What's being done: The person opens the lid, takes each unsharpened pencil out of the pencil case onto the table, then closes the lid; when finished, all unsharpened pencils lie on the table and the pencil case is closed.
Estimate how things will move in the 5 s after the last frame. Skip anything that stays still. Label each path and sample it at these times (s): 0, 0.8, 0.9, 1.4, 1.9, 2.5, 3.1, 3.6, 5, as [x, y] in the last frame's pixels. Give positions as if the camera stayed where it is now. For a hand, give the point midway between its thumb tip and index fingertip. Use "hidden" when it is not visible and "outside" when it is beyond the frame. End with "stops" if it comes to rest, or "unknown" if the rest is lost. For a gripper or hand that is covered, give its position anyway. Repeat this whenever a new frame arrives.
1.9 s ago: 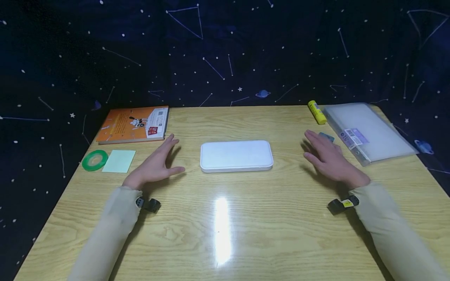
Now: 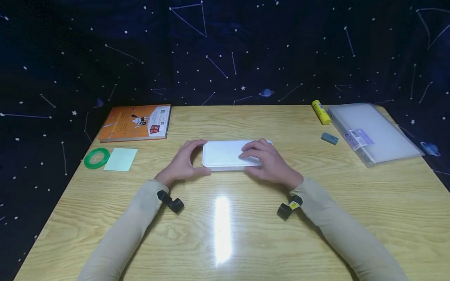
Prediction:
white plastic pencil case: [238, 155] [238, 148] [238, 147] [238, 146] [237, 147] [238, 148] [241, 149] stops
left hand: [213, 156] [214, 149] [214, 148] [215, 146] [215, 148] [217, 148] [218, 150] stops
right hand: [246, 163] [248, 149] [247, 147] [247, 145] [248, 146] [251, 141] [265, 125] [271, 116] [280, 110]

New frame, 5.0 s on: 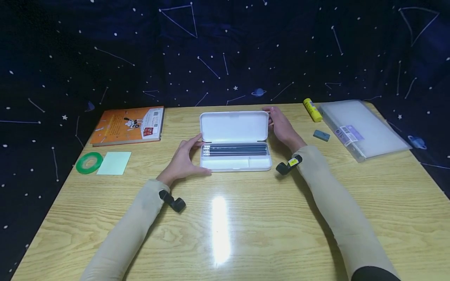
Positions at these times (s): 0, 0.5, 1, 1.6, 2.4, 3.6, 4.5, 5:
dark blue unsharpened pencil: hidden hidden hidden hidden [233, 152] [233, 152] [237, 150] [243, 148]
right hand: [272, 109] [286, 112] [281, 129] [270, 149] [265, 152] [263, 152] [265, 147] [269, 145]

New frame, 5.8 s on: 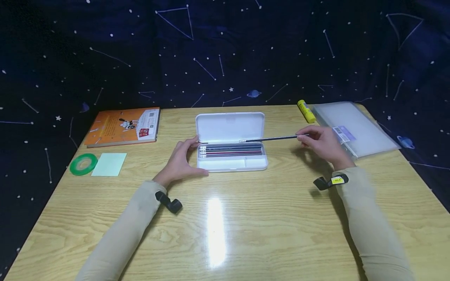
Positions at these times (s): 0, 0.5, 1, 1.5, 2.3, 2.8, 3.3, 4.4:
dark blue unsharpened pencil: [273, 138] [298, 134] [300, 145] [299, 146] stops
right hand: [302, 136] [326, 134] [323, 144] [319, 144] [317, 146] [317, 143] [302, 138] [258, 146]

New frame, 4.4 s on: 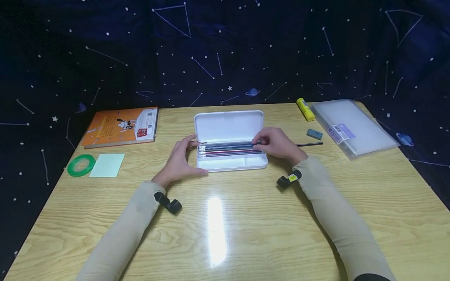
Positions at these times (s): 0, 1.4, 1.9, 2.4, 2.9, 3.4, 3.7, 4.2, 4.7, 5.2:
dark striped unsharpened pencil: [229, 151] [229, 151] [230, 149] [244, 146] [270, 139] [300, 142] [306, 145] [302, 150] [298, 151] [296, 148]
right hand: [258, 145] [259, 149] [262, 145] [267, 142] [294, 140] [326, 141] [334, 142] [324, 149] [320, 151] [318, 148]

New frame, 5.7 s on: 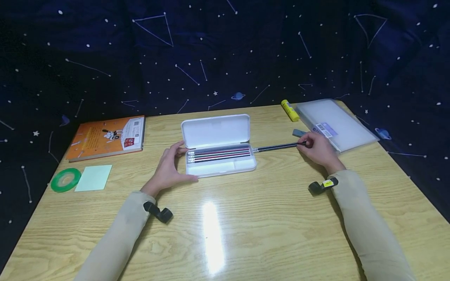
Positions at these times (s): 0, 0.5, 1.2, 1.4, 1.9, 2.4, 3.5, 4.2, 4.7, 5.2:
green unsharpened pencil: hidden hidden [218, 153] [218, 153] [218, 153] [218, 153] [218, 150] [220, 149] [240, 140] [272, 137]
right hand: [303, 145] [296, 144] [265, 144] [259, 145] [250, 147] [244, 149] [245, 145] [245, 144] [267, 138] [297, 134]

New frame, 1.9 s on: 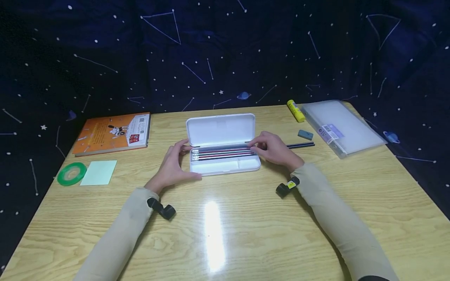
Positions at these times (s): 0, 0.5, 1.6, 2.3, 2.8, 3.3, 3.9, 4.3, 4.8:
green unsharpened pencil: [223, 152] [223, 152] [223, 149] [225, 148] [245, 140] [278, 138] [300, 144] [295, 150] [290, 151]
right hand: [255, 147] [249, 148] [250, 145] [250, 144] [272, 138] [304, 135] [329, 140] [321, 146] [314, 150]

